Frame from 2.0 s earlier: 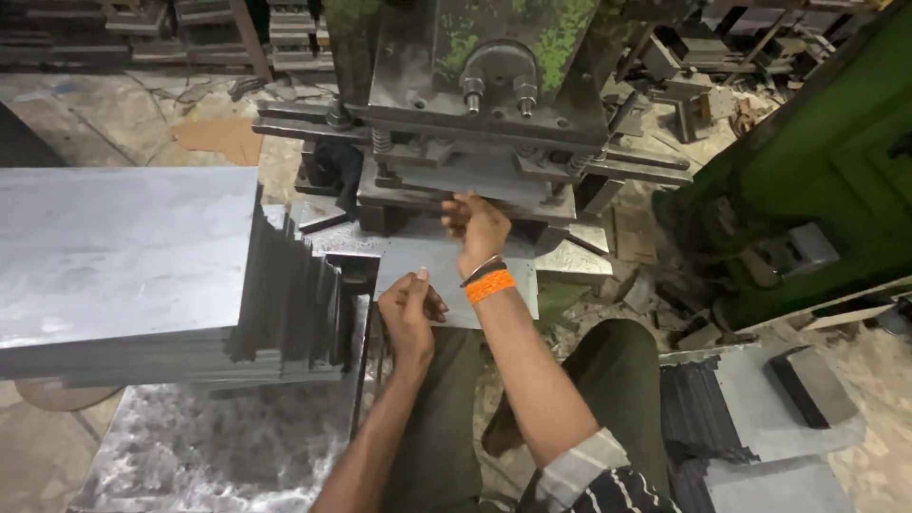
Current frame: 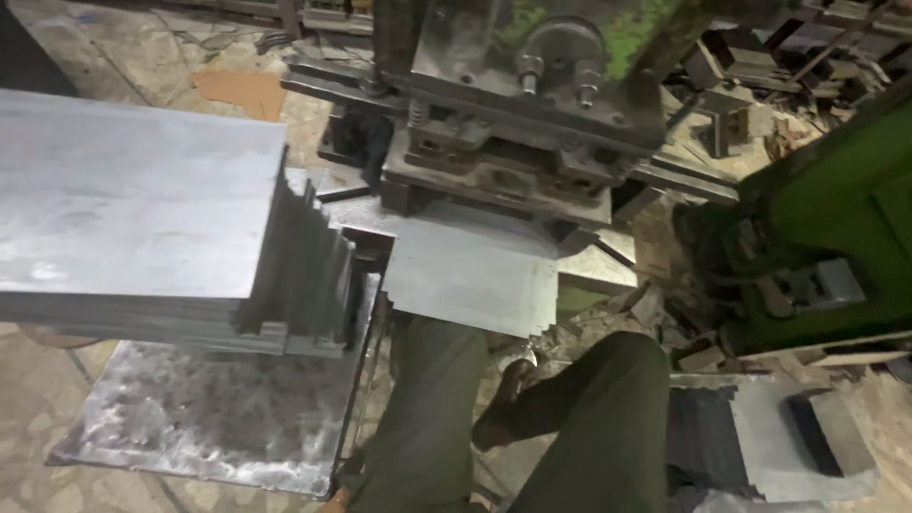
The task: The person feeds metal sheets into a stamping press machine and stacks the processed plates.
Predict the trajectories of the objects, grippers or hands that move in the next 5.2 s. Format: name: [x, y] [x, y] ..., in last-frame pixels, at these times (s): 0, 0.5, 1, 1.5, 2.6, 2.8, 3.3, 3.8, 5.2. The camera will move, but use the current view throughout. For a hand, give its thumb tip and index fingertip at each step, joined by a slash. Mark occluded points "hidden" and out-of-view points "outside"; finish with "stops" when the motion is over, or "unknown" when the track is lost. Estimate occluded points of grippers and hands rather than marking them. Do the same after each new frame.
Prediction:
grey metal sheet: [125, 200] [125, 200] [16, 173] [266, 199] [521, 185] [525, 157] [530, 137] [530, 129] [503, 188]
right hand: [792, 428]/[739, 454] [374, 237]/[362, 266] [329, 201]/[322, 198] [435, 228]/[423, 226] [527, 237]/[516, 241] [526, 179]/[517, 182] [529, 154]/[524, 159] [526, 147]/[515, 162] [506, 230]/[494, 247]

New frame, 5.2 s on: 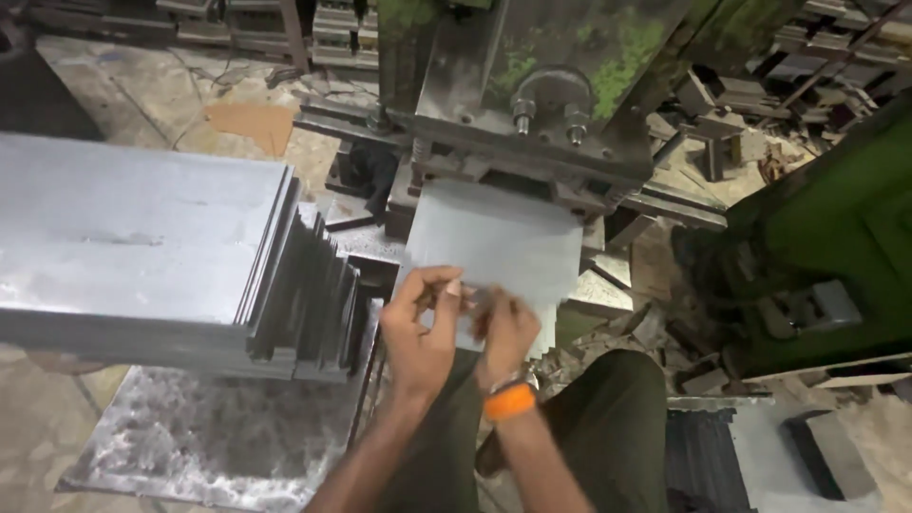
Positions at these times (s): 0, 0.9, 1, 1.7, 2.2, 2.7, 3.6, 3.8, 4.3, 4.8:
grey metal sheet: [494, 249] [337, 388] stops
grey metal sheet: [125, 228] [78, 256] [82, 247] [89, 242] [128, 255] [186, 280] [513, 275] [508, 262] [512, 192] [516, 188]
left hand: [451, 281]/[455, 272] [70, 177]/outside outside outside [155, 231]/[50, 193] [288, 284]/[256, 233] [444, 285]/[448, 275] [426, 255]/[429, 246] [432, 277]/[445, 270] [489, 301]/[497, 300]
right hand: [501, 284]/[489, 301] [218, 268]/[245, 286] [215, 266]/[249, 284] [222, 247]/[255, 287] [341, 256]/[299, 294] [424, 265]/[390, 257] [512, 331]/[513, 314] [489, 303]/[484, 300] [503, 204]/[494, 208] [516, 198]/[507, 202]

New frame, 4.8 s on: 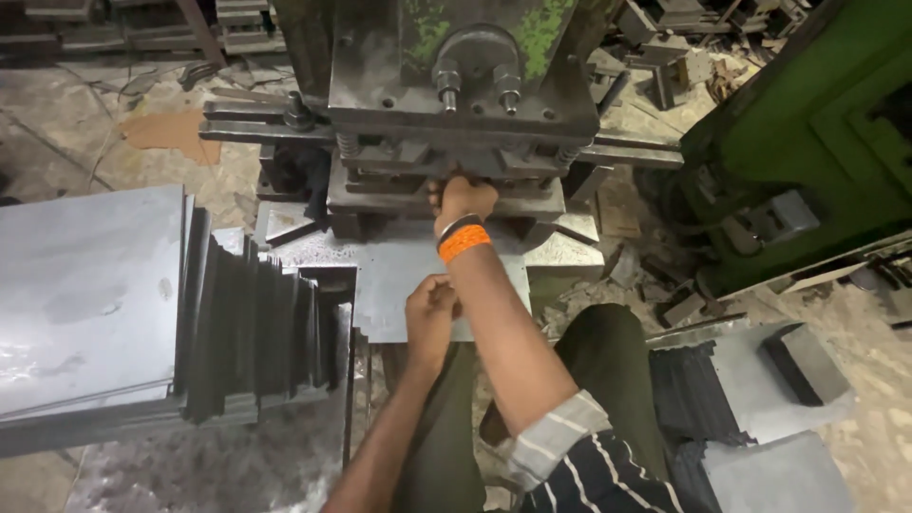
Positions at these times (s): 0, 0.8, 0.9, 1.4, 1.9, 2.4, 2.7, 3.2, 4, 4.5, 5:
grey metal sheet: [453, 162] [449, 163] [452, 165] [449, 177] [431, 255] [418, 290] stops
grey metal sheet: [78, 296] [78, 296] [78, 296] [78, 296] [78, 296] outside [100, 284] [432, 262] [446, 154] [441, 156] [447, 161]
left hand: [450, 285]/[459, 283] [439, 283]/[447, 278] [440, 285]/[447, 280] [434, 288]/[440, 285] [223, 240]/[161, 206] [110, 233]/[15, 191] [76, 371]/[124, 387] [366, 326]/[378, 320] [392, 255]/[409, 257] [415, 275]/[419, 270] [418, 280]/[421, 273]
right hand: [457, 171]/[449, 177] [451, 175]/[442, 195] [453, 176]/[443, 197] [452, 179]/[444, 188] [442, 297]/[439, 324] [203, 298]/[186, 328] [219, 296]/[222, 307] [528, 311]/[514, 301] [451, 166]/[443, 168] [455, 159]/[447, 166] [448, 174]/[440, 187]

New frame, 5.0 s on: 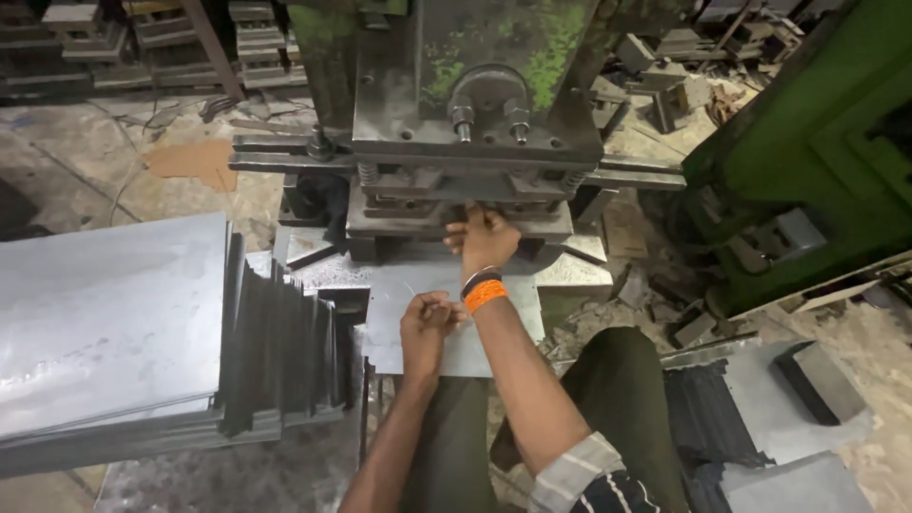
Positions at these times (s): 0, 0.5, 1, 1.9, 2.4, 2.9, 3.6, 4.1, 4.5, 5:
grey metal sheet: [467, 188] [463, 185] [465, 193] [434, 294] stops
grey metal sheet: [100, 321] [100, 321] [100, 321] [120, 315] [327, 273] [463, 254] [458, 226] [461, 174] stops
left hand: [442, 303]/[444, 296] [440, 304]/[441, 297] [442, 306]/[444, 297] [218, 277]/[125, 246] [328, 403]/[352, 398] [404, 308]/[409, 311] [405, 301]/[409, 288] [444, 290]/[445, 282] stops
right hand: [471, 201]/[462, 213] [466, 199]/[458, 213] [469, 197]/[462, 203] [314, 309]/[290, 329] [442, 302]/[429, 288] [510, 335]/[497, 306] [471, 262]/[460, 267] [460, 184]/[454, 183] [467, 166]/[458, 180] [466, 177]/[456, 194]

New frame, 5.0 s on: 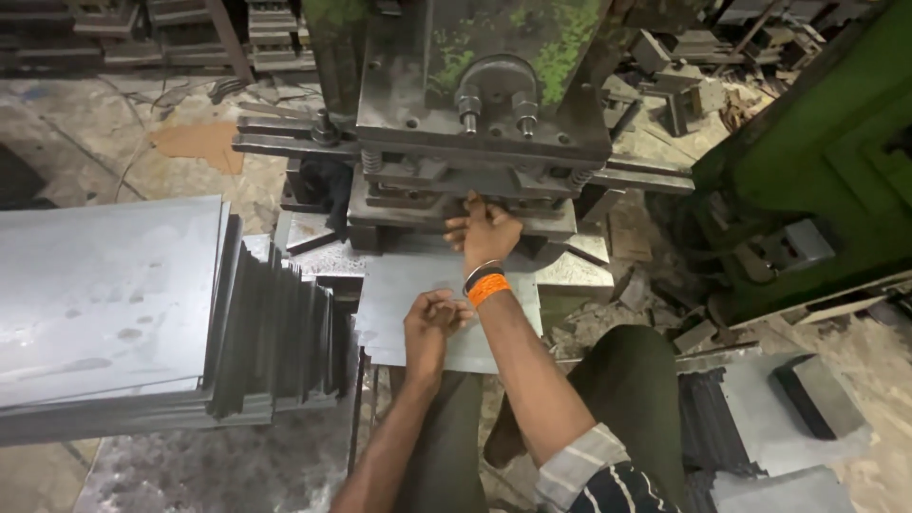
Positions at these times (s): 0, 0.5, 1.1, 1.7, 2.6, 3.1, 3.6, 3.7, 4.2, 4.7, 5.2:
grey metal sheet: [470, 181] [465, 185] [468, 196] [436, 303] [432, 321] stops
grey metal sheet: [97, 299] [97, 299] [97, 299] [97, 299] [92, 277] [117, 279] [125, 261] [126, 259] [122, 252] [178, 232] [461, 338]
left hand: [448, 304]/[449, 295] [446, 308]/[446, 298] [445, 312]/[446, 303] outside [128, 446]/[98, 491] outside outside outside outside outside [358, 436]/[384, 423]
right hand: [473, 191]/[462, 207] [470, 193]/[460, 209] [471, 198]/[462, 207] [432, 339]/[436, 375] [195, 293]/[194, 308] [188, 303]/[205, 322] [216, 282]/[228, 255] [203, 295]/[217, 245] [144, 321]/[157, 235] [286, 290]/[306, 225] [555, 375]/[566, 338]

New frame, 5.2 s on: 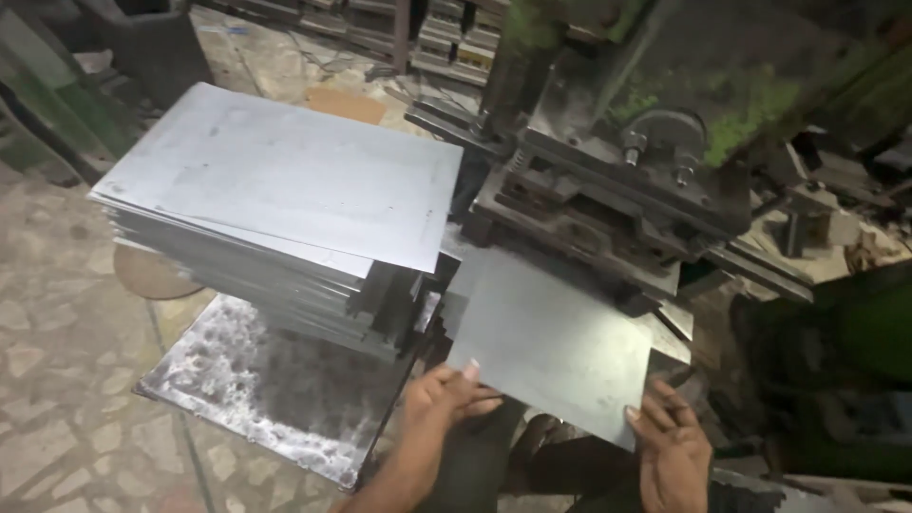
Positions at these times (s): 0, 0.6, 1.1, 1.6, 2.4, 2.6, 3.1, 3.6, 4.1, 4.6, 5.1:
grey metal sheet: [553, 342] [584, 281] [609, 213] [603, 208] [610, 206] [607, 208] [597, 212] [575, 320] stops
grey metal sheet: [292, 174] [292, 174] [292, 174] [292, 174] [292, 174] [292, 174] [292, 174] [292, 174] [467, 237] [577, 260] [583, 214]
left hand: [472, 376]/[486, 379] [503, 295]/[510, 300] [530, 251]/[539, 256] [546, 294]/[549, 296] [546, 299]/[552, 297] [546, 299]/[551, 297] [546, 303]/[551, 299] [507, 311]/[510, 306] [481, 321]/[496, 282] [553, 270]/[555, 271] [559, 275]/[561, 282]
right hand: [637, 408]/[654, 381] [583, 342]/[582, 329] [603, 223]/[592, 228] [605, 210]/[595, 215] [604, 213]/[585, 227] [601, 213]/[585, 226] [599, 221]/[595, 226] [557, 298]/[535, 328] [611, 273]/[597, 264] [652, 318]/[643, 306] [607, 215]/[600, 216]

